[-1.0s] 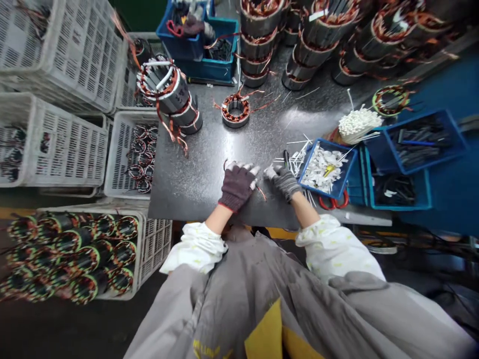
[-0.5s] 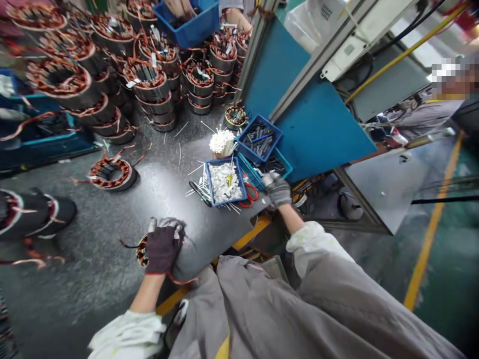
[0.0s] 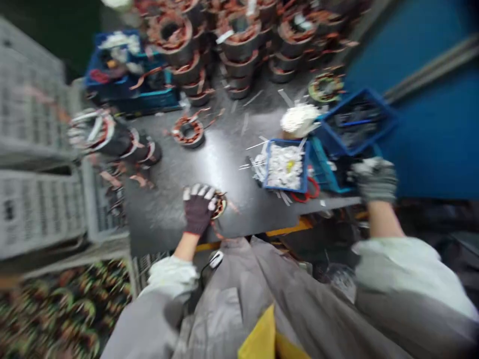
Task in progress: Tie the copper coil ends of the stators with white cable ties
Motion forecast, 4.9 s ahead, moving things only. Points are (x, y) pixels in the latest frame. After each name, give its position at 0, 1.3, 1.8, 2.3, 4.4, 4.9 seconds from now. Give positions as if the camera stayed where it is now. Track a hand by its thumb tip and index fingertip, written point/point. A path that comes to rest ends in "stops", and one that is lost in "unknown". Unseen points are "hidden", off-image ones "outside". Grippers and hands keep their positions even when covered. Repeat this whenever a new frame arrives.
copper-wound stator with green rim: (213, 204) (209, 209) (208, 210) (209, 210) (209, 208) (201, 209)
left hand: (213, 201)/(215, 192) (214, 201)/(216, 196) (214, 202)/(216, 197) (213, 201)/(215, 196) (212, 200)/(214, 197) (183, 205)/(182, 194)

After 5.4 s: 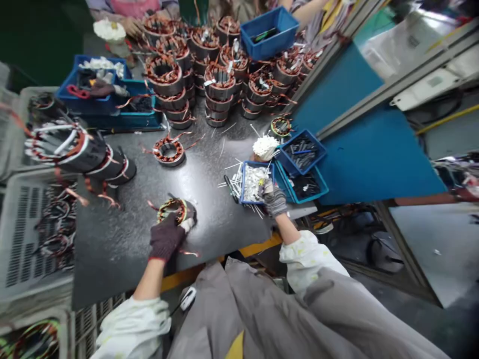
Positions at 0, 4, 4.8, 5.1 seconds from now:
copper-wound stator with green rim: (175, 214) (180, 242) (194, 248) (193, 253)
black insulating sleeve: (171, 196) (184, 228) (203, 238) (202, 239)
left hand: (192, 221)/(183, 218) (172, 286)/(174, 271) (172, 249)/(180, 237) (189, 276)/(187, 265)
right hand: (256, 184)/(257, 189) (225, 213)/(224, 208) (210, 221)/(210, 221) unknown

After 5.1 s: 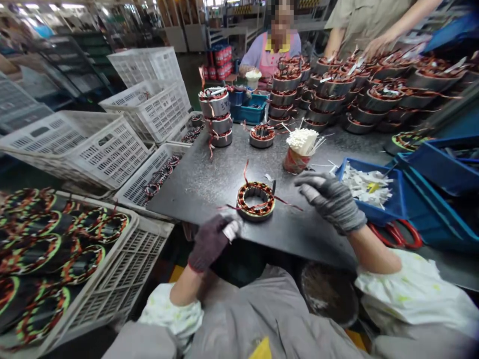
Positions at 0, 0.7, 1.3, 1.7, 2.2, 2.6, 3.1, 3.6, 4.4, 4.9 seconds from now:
white cable tie: hidden hidden hidden (289, 132) (279, 212) (271, 219) (266, 212) (265, 214) (275, 233) (262, 217)
black insulating sleeve: (274, 186) (272, 181) (270, 175) (267, 174) (265, 179) stops
left hand: (242, 222)/(243, 215) (254, 211)/(259, 200) (260, 207)/(263, 199) (254, 210)/(262, 201) (256, 213)/(259, 202) (256, 213)/(257, 204) (260, 205)/(262, 199) (261, 216)/(265, 206) stops

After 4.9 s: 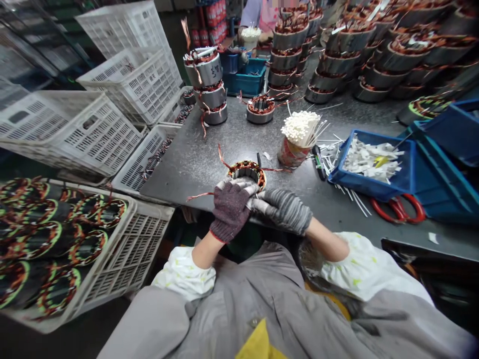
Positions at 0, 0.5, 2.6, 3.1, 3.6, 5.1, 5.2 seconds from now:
white cable tie: (255, 198) (257, 190) (276, 161) (278, 150) hidden (279, 155) (289, 160)
white cable tie: hidden hidden hidden (279, 200) (261, 199) (262, 197) (266, 191)
black insulating sleeve: (259, 160) (258, 159) (242, 165) (244, 158) hidden (245, 160) (251, 162)
right hand: (256, 198)/(257, 203) (265, 192)/(259, 202) unknown

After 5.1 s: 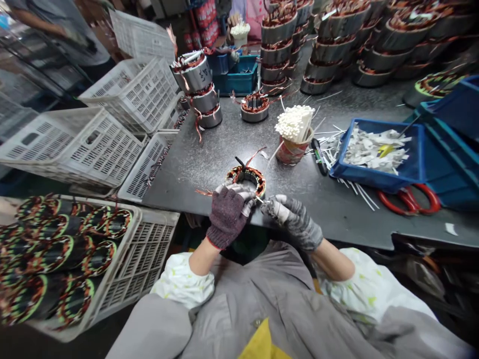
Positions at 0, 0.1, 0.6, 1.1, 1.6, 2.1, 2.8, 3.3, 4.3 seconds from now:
white cable tie: (275, 154) (285, 158) (275, 157) (245, 138) stops
white cable tie: (259, 199) (262, 193) (296, 188) (283, 160) (286, 157) (286, 156) (286, 157) (285, 157) (288, 146)
white cable tie: hidden hidden hidden hidden hidden (292, 192) (278, 197) (258, 204) hidden
black insulating sleeve: (240, 163) (247, 164) (241, 165) (222, 172) (221, 169) stops
left hand: (251, 202)/(251, 196) (255, 207)/(256, 199) (240, 207)/(244, 200) (247, 202)/(252, 193) (245, 199)/(250, 192) (249, 198)/(251, 190) (247, 200)/(252, 191) (247, 200)/(251, 191) (249, 196)/(252, 189)
right hand: (266, 198)/(263, 206) (264, 187)/(259, 196) (259, 193)/(256, 198) (284, 162)/(283, 160) (359, 105)/(349, 109) (310, 178)/(313, 171) (294, 237)/(283, 234) (276, 230)/(262, 229) (352, 155)/(349, 155)

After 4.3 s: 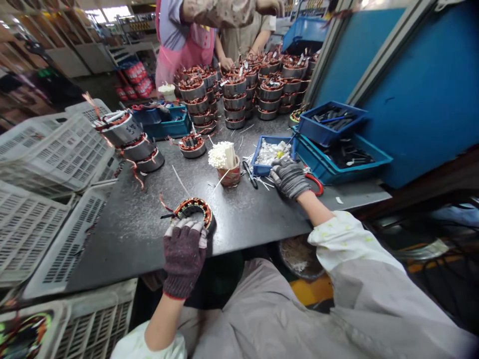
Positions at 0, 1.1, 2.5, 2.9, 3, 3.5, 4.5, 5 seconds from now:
copper-wound stator with green rim: (193, 217) (189, 224) (192, 234) (186, 228) (191, 224) (194, 224) (188, 222) (190, 222)
yellow-handled screwdriver: (281, 155) hidden hidden (222, 217) (236, 208) (248, 199) (235, 244) (238, 245)
white cable tie: (180, 182) (179, 182) (181, 192) (178, 187) (181, 183) (184, 184) (165, 191) (172, 186)
white cable tie: (222, 179) (219, 186) (210, 209) (214, 204) (219, 191) (224, 191) (206, 184) (212, 188)
black insulating sleeve: (166, 216) (166, 221) hidden hidden (166, 218) (168, 219) (161, 228) (163, 225)
left hand: (202, 233)/(203, 225) (200, 239)/(202, 230) (205, 250)/(204, 237) (202, 240)/(202, 229) (200, 238)/(202, 228) (200, 241)/(203, 229) (200, 234)/(200, 226) (199, 238)/(199, 232)
right hand: (270, 172)/(270, 172) (241, 184)/(246, 184) unknown

